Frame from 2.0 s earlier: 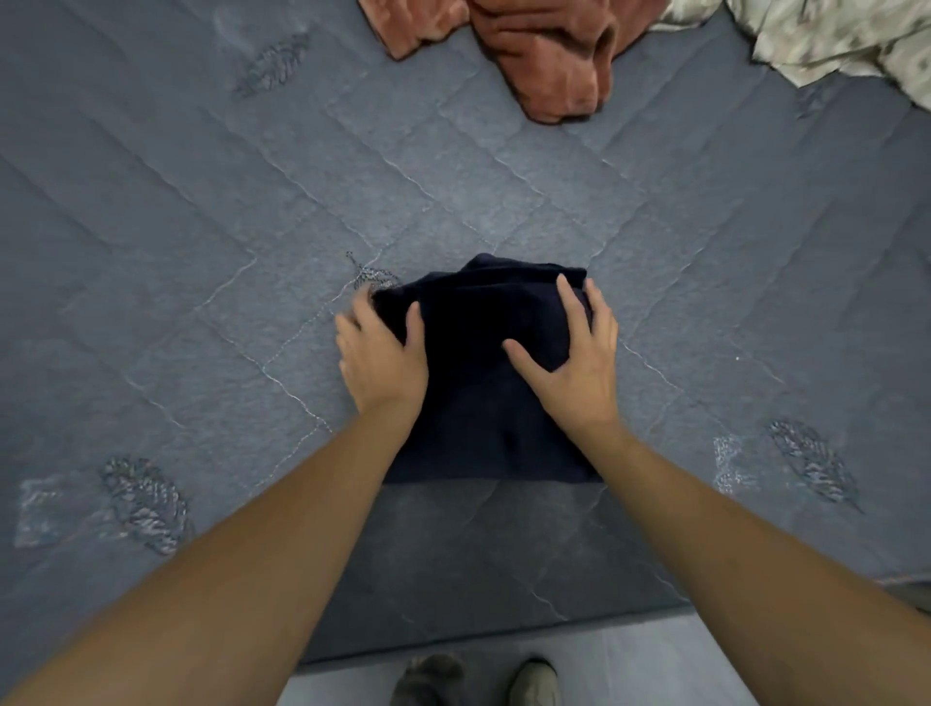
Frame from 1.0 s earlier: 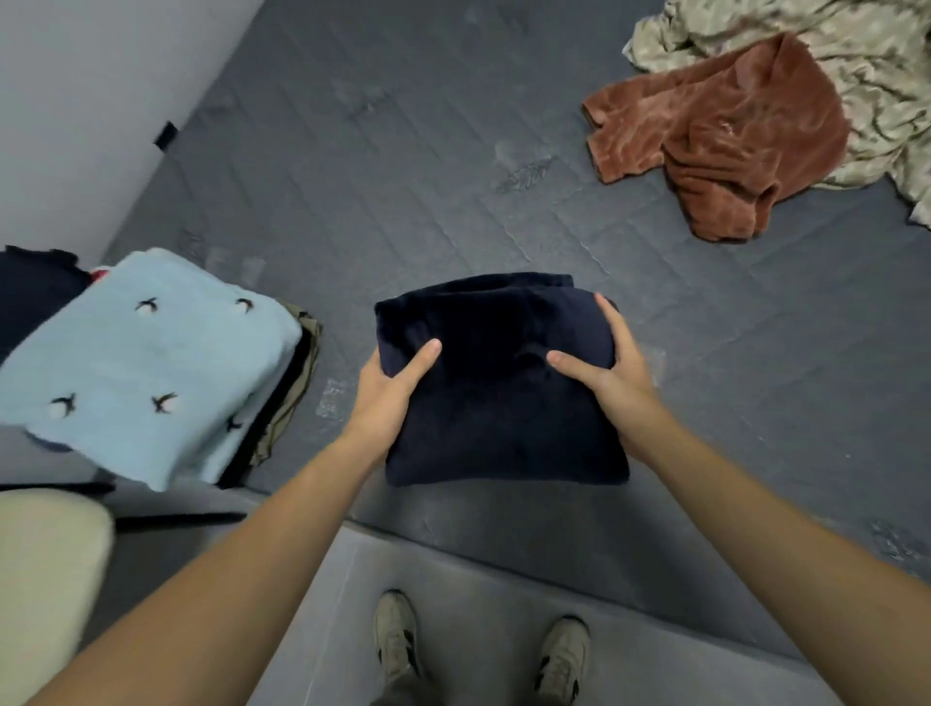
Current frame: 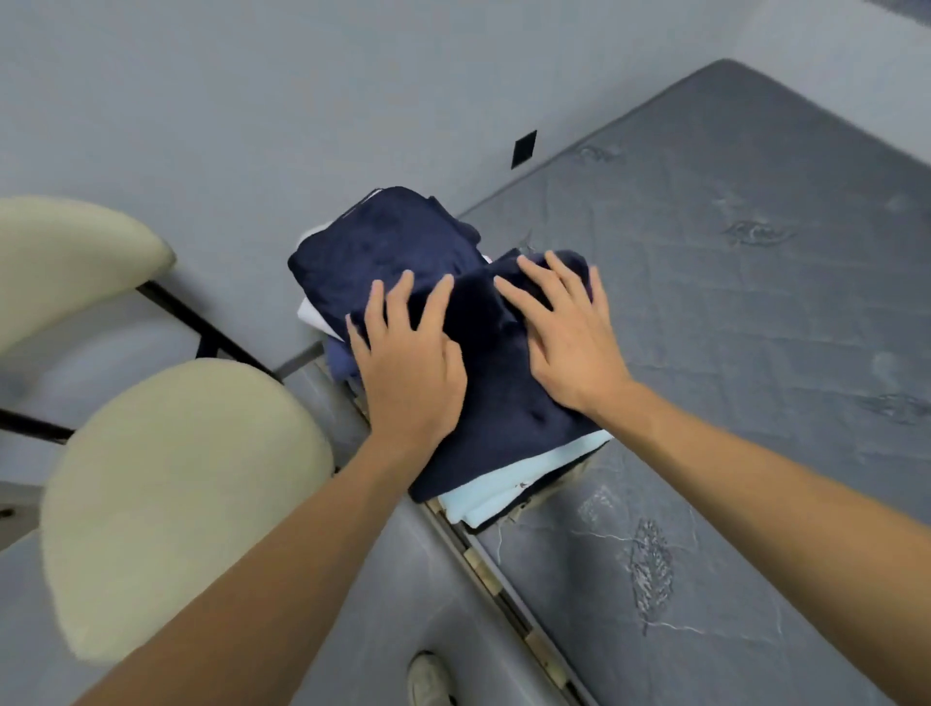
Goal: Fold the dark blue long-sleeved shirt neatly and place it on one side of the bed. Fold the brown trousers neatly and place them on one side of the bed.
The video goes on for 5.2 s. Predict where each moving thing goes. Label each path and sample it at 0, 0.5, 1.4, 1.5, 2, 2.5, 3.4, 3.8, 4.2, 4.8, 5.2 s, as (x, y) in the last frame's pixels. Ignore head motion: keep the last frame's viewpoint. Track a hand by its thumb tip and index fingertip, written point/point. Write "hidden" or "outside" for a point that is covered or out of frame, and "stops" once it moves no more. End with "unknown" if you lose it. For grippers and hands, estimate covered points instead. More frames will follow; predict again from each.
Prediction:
dark blue fleece shirt: (495, 378) (484, 379) (487, 376) (489, 378) (540, 359) stops
left hand: (440, 337)/(439, 275) (465, 367)/(440, 320) (469, 368)/(446, 323) (470, 363)/(449, 318) (501, 330)/(470, 274) (539, 350)/(520, 280) outside outside outside outside outside
right hand: (531, 324)/(505, 279) (491, 343)/(488, 293) (494, 344)/(492, 299) (497, 339)/(495, 296) (533, 316)/(531, 264) (587, 340)/(585, 287) outside outside outside outside outside

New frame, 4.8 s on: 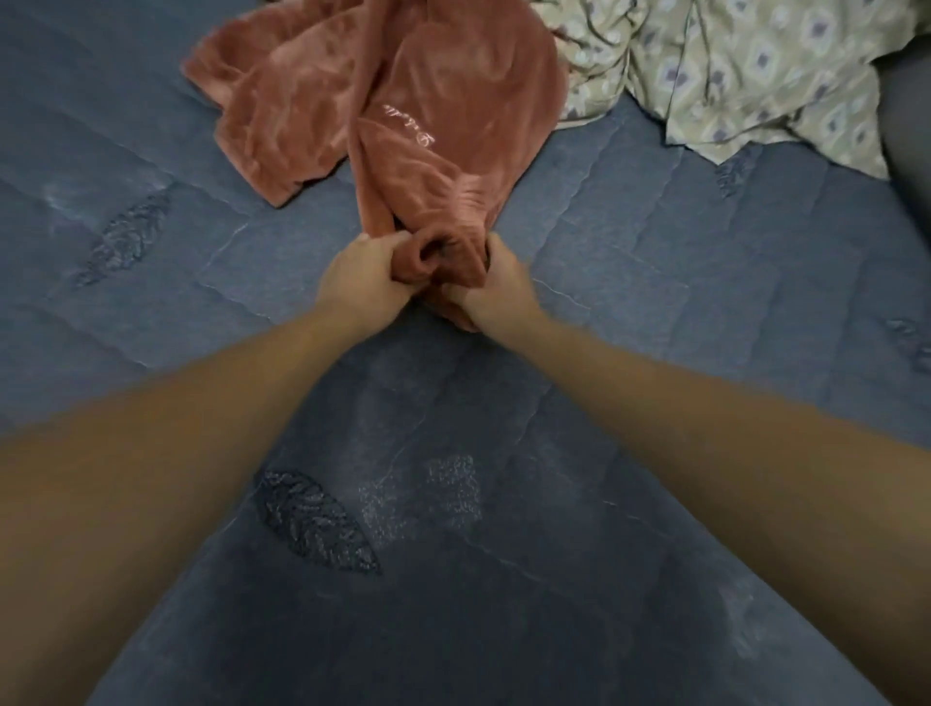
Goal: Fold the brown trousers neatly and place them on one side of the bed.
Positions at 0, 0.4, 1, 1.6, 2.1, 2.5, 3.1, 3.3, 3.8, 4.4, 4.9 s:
brown fleece trousers: (422, 124) (398, 267) outside outside outside hidden hidden hidden hidden hidden hidden
left hand: (431, 279)/(426, 257) (412, 488)/(406, 455) outside outside outside outside unknown
right hand: (442, 292)/(463, 258) (427, 495)/(449, 450) outside outside outside outside unknown

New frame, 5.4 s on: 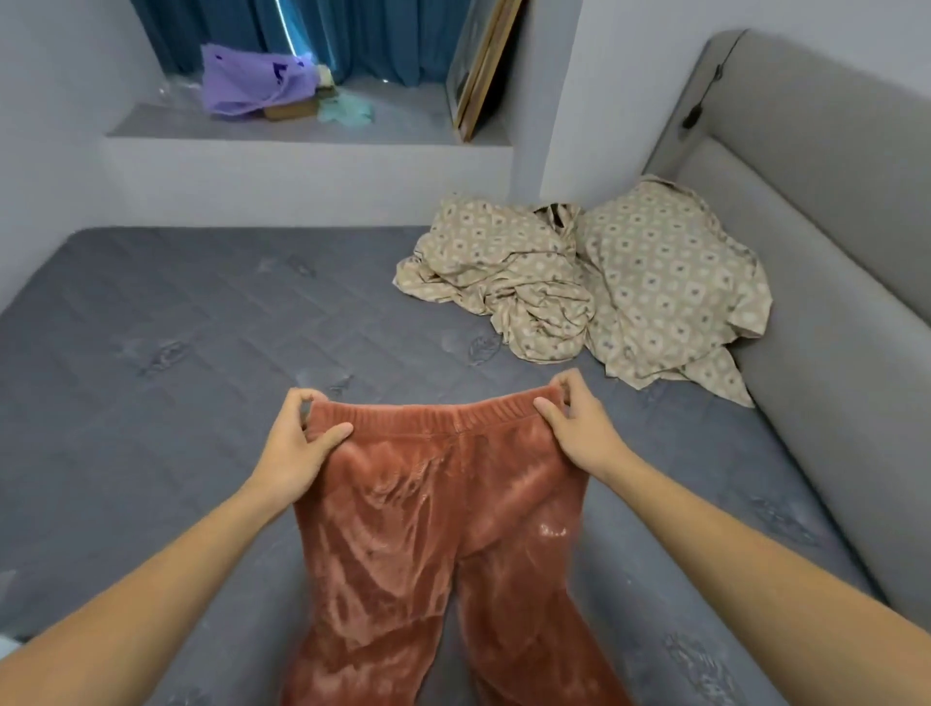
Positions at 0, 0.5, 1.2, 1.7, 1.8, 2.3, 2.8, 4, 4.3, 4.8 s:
brown fleece trousers: (448, 546) (445, 523) (423, 522) (416, 531) (414, 534) (419, 537) (397, 524) (386, 570) (384, 578) (374, 592)
left hand: (348, 429)/(328, 409) (361, 410)/(355, 396) (392, 408)/(392, 410) (377, 410)/(376, 407) (389, 405)/(381, 408) (403, 430)/(388, 429) (363, 404)/(360, 406) (358, 465)/(338, 474) (359, 496)/(347, 499) (368, 529)/(339, 534)
right hand: (539, 398)/(551, 398) (485, 403)/(489, 393) (414, 406)/(413, 410) (419, 443)/(406, 430) (418, 449)/(402, 430) (413, 431)/(409, 411) (391, 415)/(399, 396) (398, 495)/(404, 491) (385, 514)/(400, 504) (371, 550)/(380, 536)

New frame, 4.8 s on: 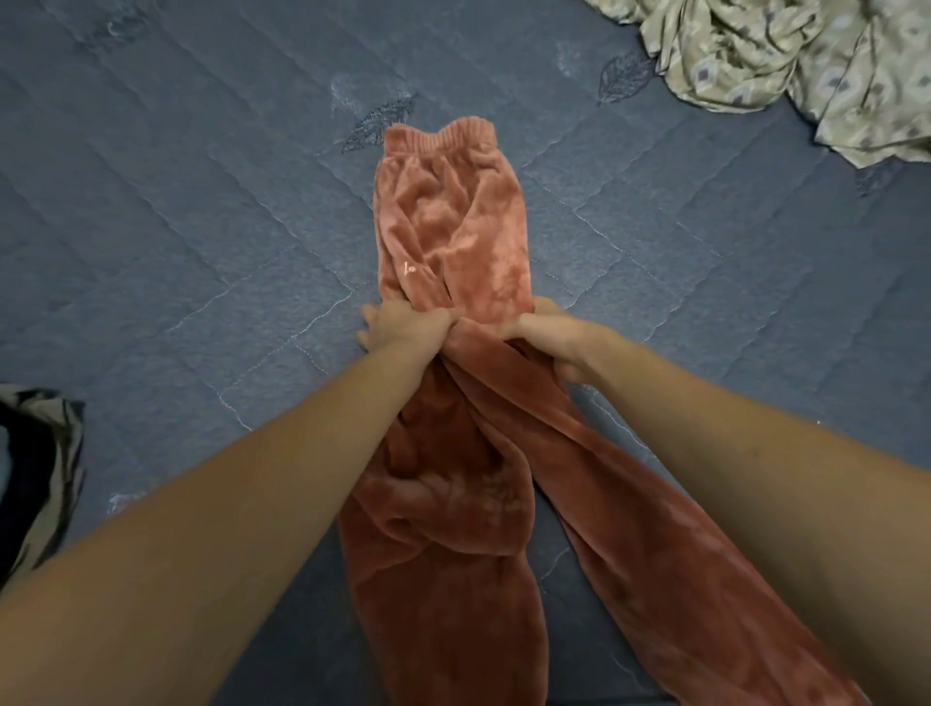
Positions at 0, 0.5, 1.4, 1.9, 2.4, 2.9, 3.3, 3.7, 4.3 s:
brown fleece trousers: (465, 393) (461, 406) (482, 448) (477, 465) (462, 476) (455, 490) (457, 501) (461, 513) (463, 546)
left hand: (457, 307)/(409, 315) (453, 335)/(430, 350) (520, 457)/(483, 487) (429, 503)/(418, 503) (433, 564)/(425, 560) (403, 651)/(416, 620) outside/(430, 681) outside outside
right hand: (470, 333)/(476, 319) (471, 360)/(483, 337) (510, 485)/(535, 460) (507, 545)/(510, 527) (491, 581)/(509, 556) (503, 632)/(509, 614) outside/(506, 678) outside/(504, 702) outside

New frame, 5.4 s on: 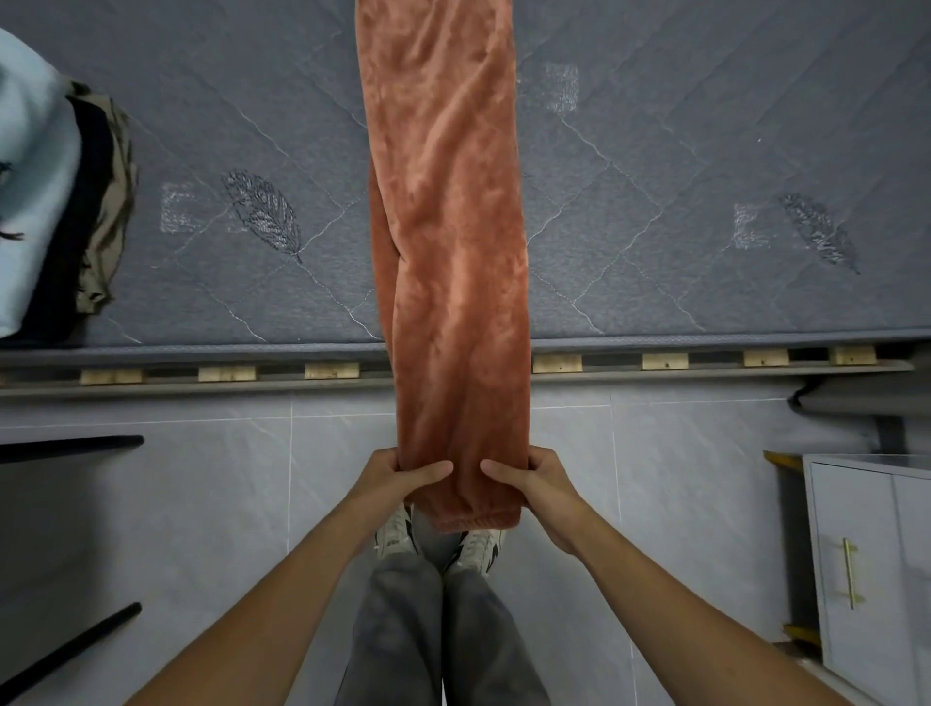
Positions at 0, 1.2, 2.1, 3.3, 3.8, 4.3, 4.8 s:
brown fleece trousers: (454, 233) (443, 182) (444, 65) (438, 40) (441, 2) (444, 7) (446, 79)
left hand: (453, 465)/(446, 452) (344, 374)/(406, 397) (377, 5)/(409, 40) outside (417, 64)/(402, 27) (404, 184)/(415, 90) (383, 221)/(421, 163)
right hand: (479, 461)/(483, 447) (551, 400)/(506, 394) (468, 70)/(480, 68) outside (470, 46)/(462, 9) (484, 196)/(471, 116) (534, 215)/(484, 182)

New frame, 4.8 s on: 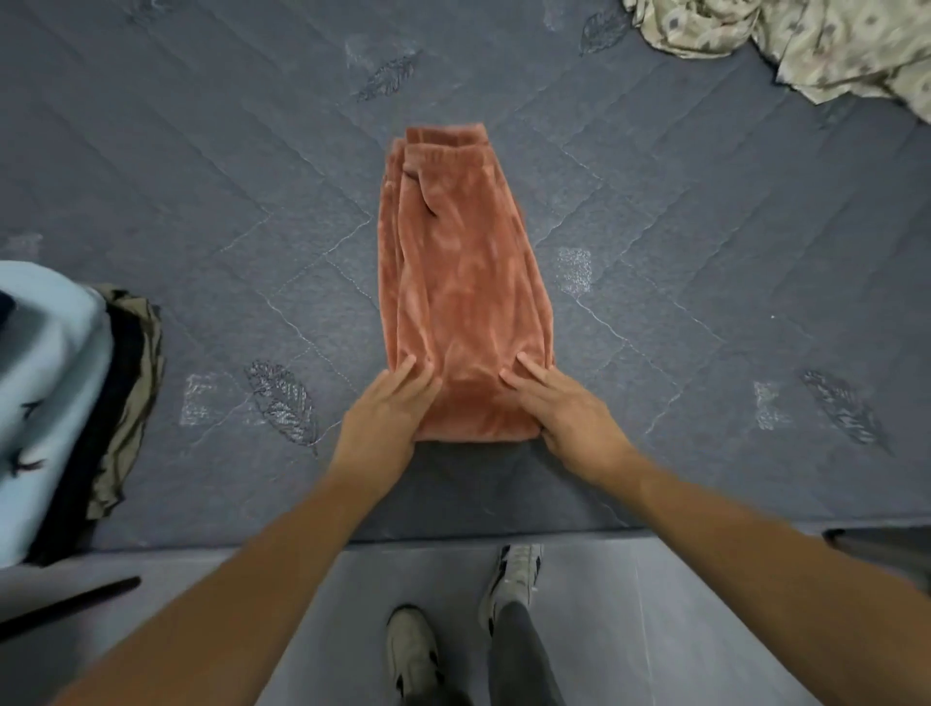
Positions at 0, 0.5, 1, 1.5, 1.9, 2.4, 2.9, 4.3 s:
brown fleece trousers: (465, 291) (462, 336) (447, 255) (457, 262) (441, 254) outside hidden outside
left hand: (401, 423)/(441, 367) (417, 459)/(418, 425) (378, 204)/(372, 210) (441, 268)/(413, 233) (435, 261)/(394, 211) outside unknown
right hand: (554, 416)/(503, 383) (564, 456)/(529, 429) (456, 264)/(451, 219) (467, 269)/(518, 207) (461, 251)/(487, 192) outside unknown

